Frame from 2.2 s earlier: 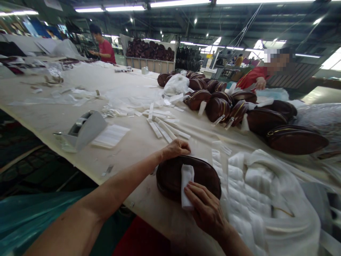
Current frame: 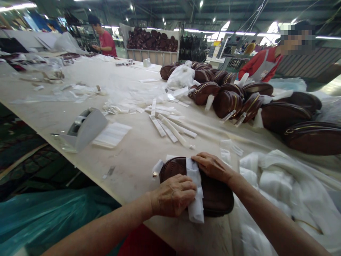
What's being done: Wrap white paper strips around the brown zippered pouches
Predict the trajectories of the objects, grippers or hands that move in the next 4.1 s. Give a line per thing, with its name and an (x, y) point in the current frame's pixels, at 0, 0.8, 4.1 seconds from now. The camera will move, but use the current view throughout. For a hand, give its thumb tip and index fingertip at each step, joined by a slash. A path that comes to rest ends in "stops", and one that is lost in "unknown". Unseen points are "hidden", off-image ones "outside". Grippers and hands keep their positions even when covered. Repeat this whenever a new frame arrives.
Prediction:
thin white paper strip: (193, 169) (196, 171) (200, 176)
left hand: (192, 200)/(193, 201) (194, 200)/(196, 199) (187, 211)/(203, 207)
right hand: (198, 163)/(191, 161) (203, 161)/(198, 162) (199, 220)/(199, 211)

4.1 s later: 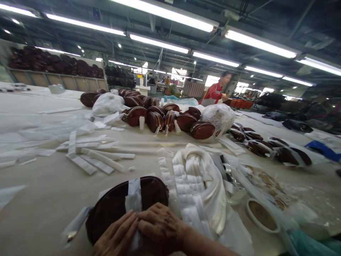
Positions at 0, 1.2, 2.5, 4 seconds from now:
brown oval zippered pouch: (129, 212) (137, 211) (133, 213) (134, 208)
folded white padded bundle: (133, 220) (134, 217) (131, 219) (133, 213)
thin white paper strip: (134, 196) (134, 198) outside (129, 224)
left hand: (124, 245)/(139, 225) (141, 245)/(138, 228) (135, 239)/(138, 228) (128, 246)/(136, 232)
right hand: (139, 243)/(138, 233) outside/(143, 253) outside (133, 217)/(125, 220)

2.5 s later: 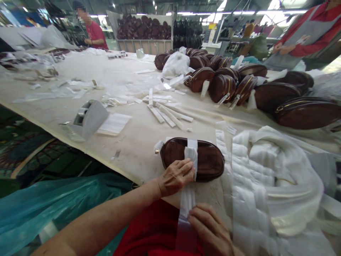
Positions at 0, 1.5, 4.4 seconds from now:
thin white paper strip: (188, 194) (192, 164) (192, 153)
left hand: (192, 177)/(195, 171) (186, 177)/(193, 173) (195, 162)/(197, 155)
right hand: (201, 227)/(188, 220) (202, 161)/(196, 159) unknown

